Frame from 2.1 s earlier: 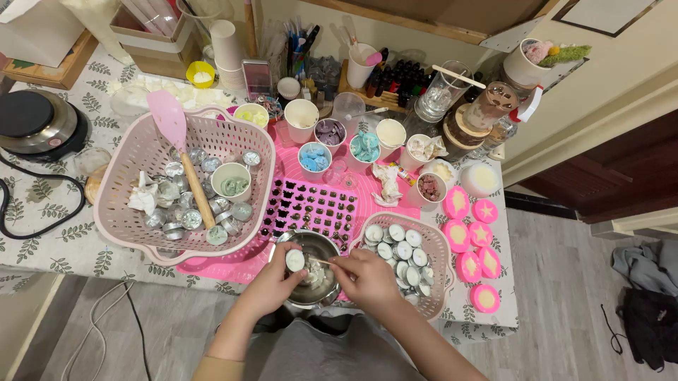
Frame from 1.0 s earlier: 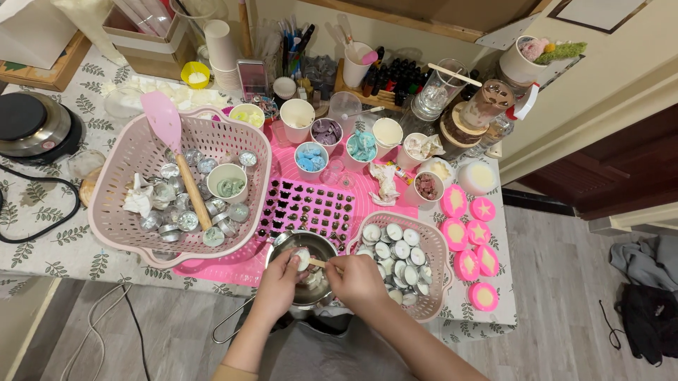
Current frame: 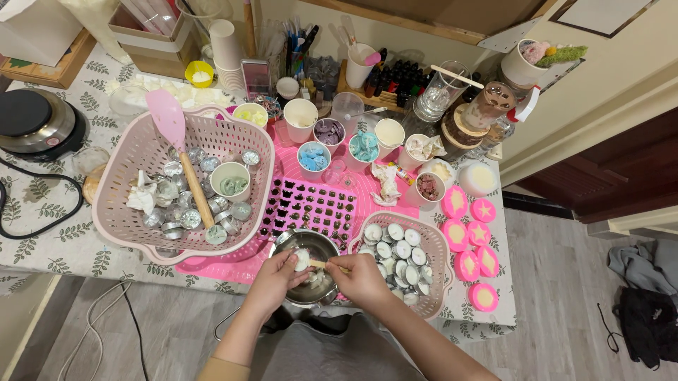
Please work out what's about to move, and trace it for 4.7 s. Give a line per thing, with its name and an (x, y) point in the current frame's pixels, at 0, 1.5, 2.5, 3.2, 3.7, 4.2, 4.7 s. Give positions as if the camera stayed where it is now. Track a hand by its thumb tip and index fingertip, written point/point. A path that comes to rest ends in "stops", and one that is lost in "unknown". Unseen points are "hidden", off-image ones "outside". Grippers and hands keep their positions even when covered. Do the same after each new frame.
right hand: (329, 267)/(327, 266) (331, 268)/(327, 274) (331, 270)/(328, 280) (327, 271)/(323, 279) (328, 269)/(323, 277) (325, 263)/(320, 273) (327, 272)/(320, 280)

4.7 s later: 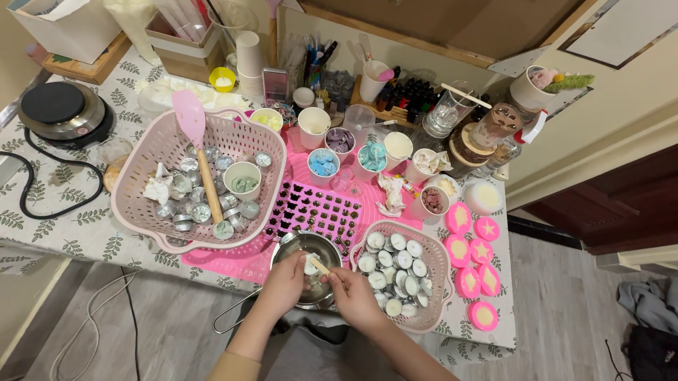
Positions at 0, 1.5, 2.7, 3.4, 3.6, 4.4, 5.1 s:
wooden craft stick: (322, 268) (331, 271) (330, 281) (323, 280) (328, 274) (323, 267) (334, 263)
left hand: (304, 257)/(310, 256) (309, 283)/(313, 252) (311, 278)/(313, 248) (304, 283)/(305, 256) (300, 283)/(302, 256) (311, 276)/(314, 254) (302, 277)/(301, 248)
right hand: (331, 275)/(324, 282) (335, 274)/(334, 274) (341, 281)/(331, 293) (334, 284)/(329, 290) (338, 278)/(338, 284) (335, 276)/(331, 277) (346, 272)/(344, 267)

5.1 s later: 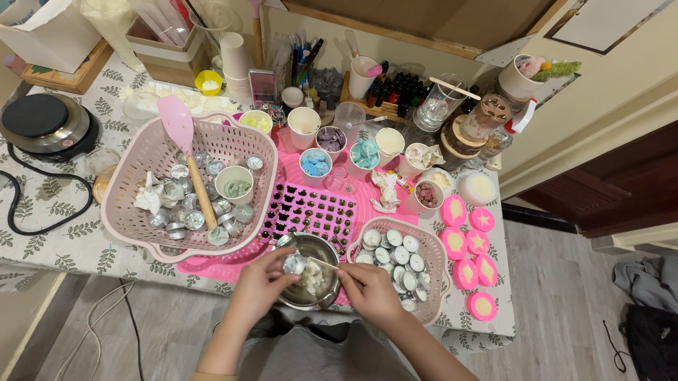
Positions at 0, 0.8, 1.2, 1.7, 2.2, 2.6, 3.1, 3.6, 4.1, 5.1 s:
wooden craft stick: (327, 265) (334, 275) (335, 276) (419, 275) (445, 279) (444, 274) (374, 254) (328, 277) (326, 280) (322, 282)
tealight in aluminium cup: (295, 265) (292, 263) (301, 263) (383, 265) hidden hidden hidden (382, 257) stops
tealight in aluminium cup: hidden hidden hidden hidden hidden hidden (350, 264) (306, 272) (308, 276) (306, 279)
left hand: (297, 280)/(294, 251) (295, 282)/(291, 253) (305, 282)/(298, 252) (388, 282)/(383, 256) (405, 271)/(406, 249) (410, 271)/(414, 247) (365, 279)/(359, 253) (318, 281)/(312, 262) (318, 284)/(315, 265) (321, 293)/(318, 275)
right hand: (339, 273)/(337, 267) (345, 283)/(347, 277) (341, 285)/(343, 278) (429, 286)/(427, 294) (456, 293)/(453, 309) (456, 287)/(446, 301) (391, 264)/(380, 274) (339, 283)/(343, 286) (337, 285)/(340, 290) (331, 285)/(330, 287)

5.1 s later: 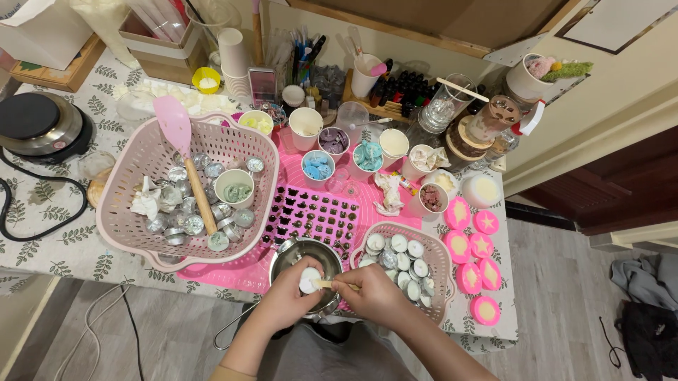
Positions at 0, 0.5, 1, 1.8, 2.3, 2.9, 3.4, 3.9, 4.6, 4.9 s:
tealight in aluminium cup: (309, 279) (307, 273) (303, 276) (310, 277) (305, 273) (312, 263) (310, 263) (306, 266) (309, 269) (312, 267)
left hand: (324, 294)/(321, 276) (297, 265)/(318, 264) (293, 264)/(313, 263) (301, 262)/(319, 267) (296, 258)/(316, 264) (304, 267)/(313, 259) (291, 260)/(308, 265) (297, 260)/(308, 276) (299, 263)/(311, 277) (304, 261)/(316, 270)
right hand: (336, 286)/(333, 288) (336, 279)/(334, 285) (330, 284)/(326, 284) (328, 286)/(324, 284) (327, 282)/(320, 284) (338, 273)/(349, 283) (335, 272)/(335, 286) (329, 278)/(327, 289) (329, 283)/(331, 284) (325, 277)/(325, 291)

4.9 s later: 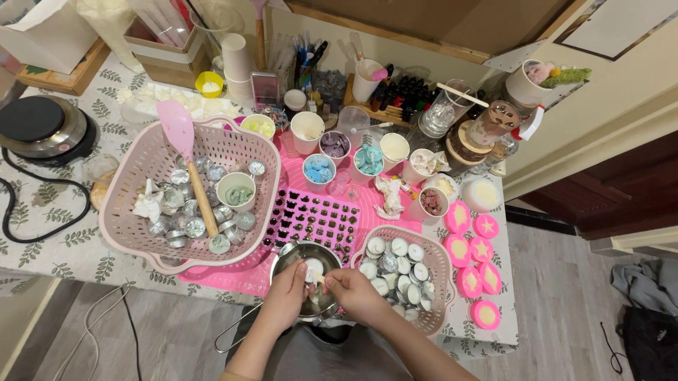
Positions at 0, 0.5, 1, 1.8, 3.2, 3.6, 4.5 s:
tealight in aluminium cup: (312, 270) (312, 272) (309, 273) (288, 266) (302, 276) (308, 272) (311, 267)
left hand: (305, 264)/(316, 273) (302, 267)/(315, 276) (299, 268)/(312, 281) (278, 265)/(294, 272) (290, 269)/(299, 276) (301, 263)/(301, 263) (303, 264)/(309, 265)
right hand: (326, 280)/(325, 294) (328, 282)/(328, 293) (324, 285)/(322, 289) (327, 282)/(326, 272) (324, 286)/(322, 287) (325, 279)/(329, 282) (328, 279)/(324, 273)

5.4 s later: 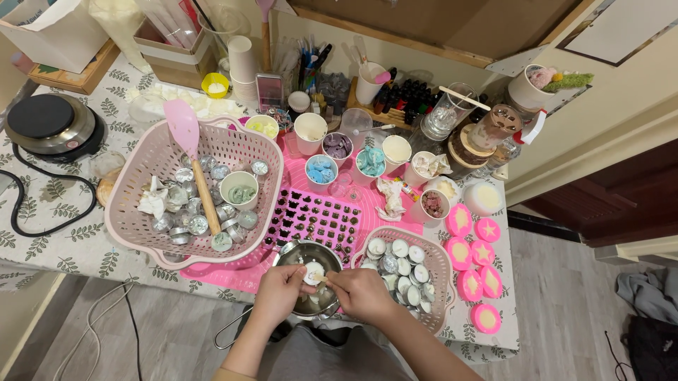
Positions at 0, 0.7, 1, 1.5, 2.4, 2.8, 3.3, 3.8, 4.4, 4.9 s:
right hand: (329, 285)/(328, 279) (331, 285)/(327, 276) (338, 285)/(331, 273) (334, 281)/(337, 281) (334, 285)/(336, 280) (331, 288)/(334, 286) (329, 286)/(331, 283) (329, 281)/(334, 283) (332, 275)/(334, 279) (336, 272)/(332, 271)

